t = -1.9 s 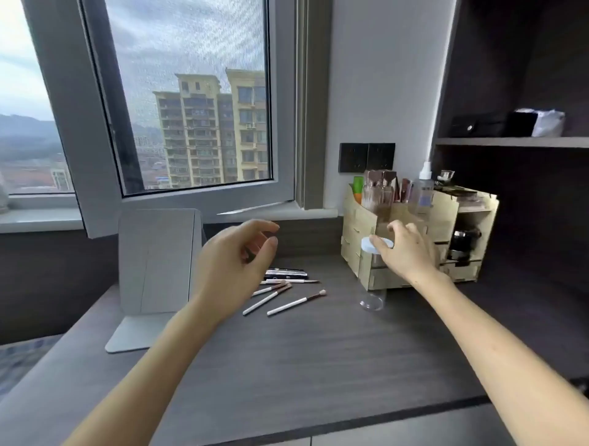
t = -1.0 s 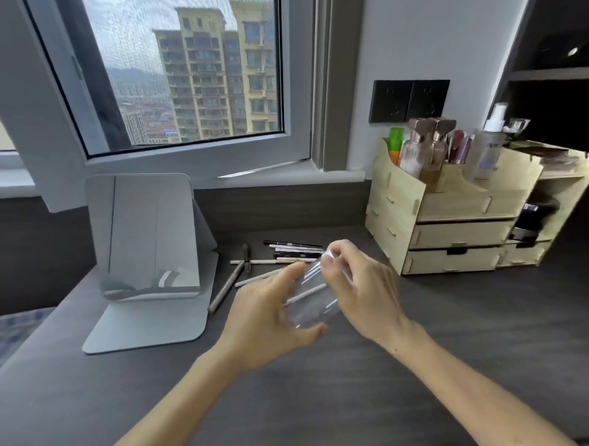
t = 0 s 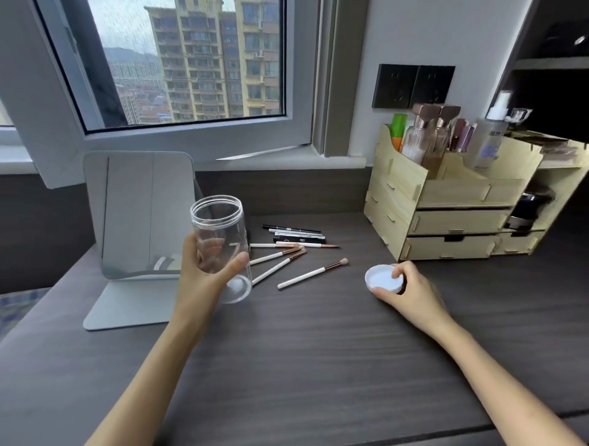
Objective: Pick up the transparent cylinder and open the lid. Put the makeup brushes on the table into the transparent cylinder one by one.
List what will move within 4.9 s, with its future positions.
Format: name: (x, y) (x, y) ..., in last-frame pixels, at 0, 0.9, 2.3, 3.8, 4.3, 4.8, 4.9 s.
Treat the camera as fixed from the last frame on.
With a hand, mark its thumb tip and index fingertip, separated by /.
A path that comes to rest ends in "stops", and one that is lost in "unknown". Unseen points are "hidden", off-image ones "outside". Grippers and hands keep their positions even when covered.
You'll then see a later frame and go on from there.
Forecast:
transparent cylinder jar: (224, 248) (224, 251) (224, 252) (211, 249) (218, 251) (229, 262) (227, 260)
white makeup brush with pink bristles: (314, 273) (318, 234) (232, 265) hidden hidden hidden hidden
white makeup brush with rose-gold ferrule: (274, 256) (274, 256) (274, 256) (272, 259) (318, 221) (247, 270) (242, 268)
left hand: (248, 258)/(219, 228) (242, 268)/(204, 232) (237, 270)/(202, 233) (231, 260)/(190, 230) (233, 265)/(196, 231) (243, 277)/(222, 237) (241, 277)/(219, 236)
right hand: (373, 289)/(393, 279) (340, 239)/(334, 242) (309, 274)/(307, 277) (296, 270)/(291, 264) (336, 228)/(328, 227) (259, 262)/(273, 265) (262, 255)/(260, 260)

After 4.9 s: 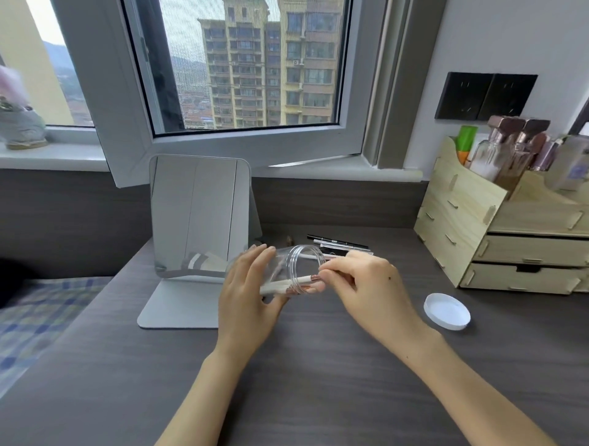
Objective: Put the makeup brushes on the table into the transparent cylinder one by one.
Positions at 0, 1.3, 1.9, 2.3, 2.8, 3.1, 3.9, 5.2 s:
transparent cylinder jar: (279, 271) (267, 259) (287, 276) (284, 272) (283, 270) (281, 270) (279, 269) (275, 264)
slim white makeup brush: hidden (343, 270) (304, 279) hidden hidden hidden hidden hidden
white fine-tipped makeup brush: (357, 262) (357, 262) (357, 262) (357, 262) (397, 307) (389, 295) (310, 290) hidden
pinkish-beige makeup pencil: hidden hidden hidden hidden hidden (291, 300) (291, 300) (352, 249)
left hand: (291, 290)/(274, 246) (275, 274)/(248, 237) (296, 295)/(280, 251) (290, 290)/(272, 248) (287, 291)/(271, 247) (285, 289)/(269, 248) (281, 287)/(267, 243) (278, 284)/(259, 242)
right hand: (320, 271)/(316, 276) (359, 268)/(359, 271) (322, 272)/(333, 273) (362, 269)/(351, 276) (433, 316)/(423, 317) (411, 295)/(406, 296) (308, 264)/(308, 270) (375, 256)/(353, 253)

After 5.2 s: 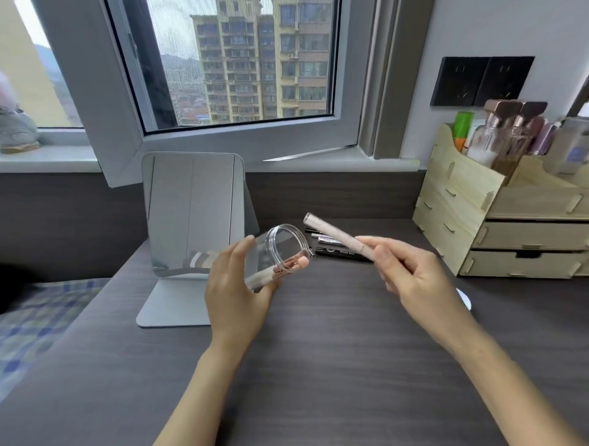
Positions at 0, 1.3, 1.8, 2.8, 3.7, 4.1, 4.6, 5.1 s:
gold makeup pen: (304, 241) (304, 241) (304, 241) (304, 241) (328, 245) (293, 270) hidden hidden
left hand: (276, 278)/(254, 237) (276, 272)/(243, 235) (281, 278)/(259, 238) (268, 278)/(244, 235) (274, 275)/(247, 239) (290, 278)/(270, 243) (280, 279)/(258, 239) (281, 280)/(259, 240)
right hand: (371, 247)/(349, 245) (354, 258)/(356, 256) (345, 262)/(338, 247) (327, 241)/(323, 246) (362, 257)/(359, 260) (303, 275)/(307, 259) (360, 232)/(352, 236) (348, 244)/(356, 239)

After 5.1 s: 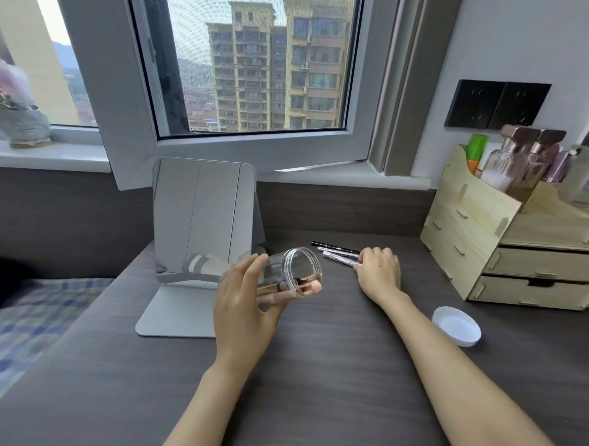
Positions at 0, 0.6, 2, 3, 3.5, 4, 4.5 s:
transparent cylinder jar: (280, 277) (279, 280) (284, 281) (290, 290) stops
silver-white makeup pen: (343, 260) (340, 274) hidden hidden hidden hidden hidden
slim silver makeup pencil: (341, 254) (341, 254) (339, 277) (327, 289) hidden hidden hidden
thin black makeup pencil: (339, 248) (339, 248) (339, 248) (339, 248) (339, 248) (357, 280) (357, 310)
left hand: (287, 296)/(267, 254) (292, 300)/(270, 258) (294, 303)/(274, 260) (304, 307)/(288, 265) (303, 306)/(283, 264) (297, 303)/(278, 260) (301, 306)/(285, 264)
right hand: (355, 260)/(363, 256) (364, 280)/(358, 280) (359, 301)/(361, 298) (337, 290)/(347, 285) (364, 263)/(357, 257) (369, 284)/(366, 291) (367, 288)/(360, 284)

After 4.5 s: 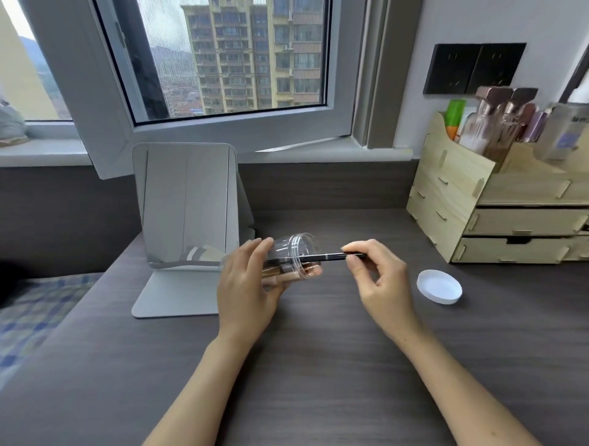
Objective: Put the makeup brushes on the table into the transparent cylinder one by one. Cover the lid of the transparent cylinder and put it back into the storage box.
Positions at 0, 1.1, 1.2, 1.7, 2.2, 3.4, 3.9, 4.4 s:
transparent cylinder jar: (276, 260) (292, 264) (291, 263) (292, 264) (287, 271) (311, 286) (390, 203) (573, 116)
white round lid: (439, 287) (435, 286) (438, 285) (354, 281) (325, 265) (339, 221) (452, 152) outside
left hand: (290, 279)/(271, 238) (298, 286)/(281, 243) (298, 286)/(280, 243) (296, 291)/(283, 243) (299, 292)/(286, 244) (344, 290)/(321, 247) (380, 250)/(349, 177) (375, 196)/(364, 164)
right hand: (349, 254)/(342, 251) (418, 295)/(451, 266) (425, 292)/(452, 270) (349, 291)/(354, 245) (311, 271)/(321, 234) (330, 205)/(328, 217) (399, 163)/(428, 129) outside

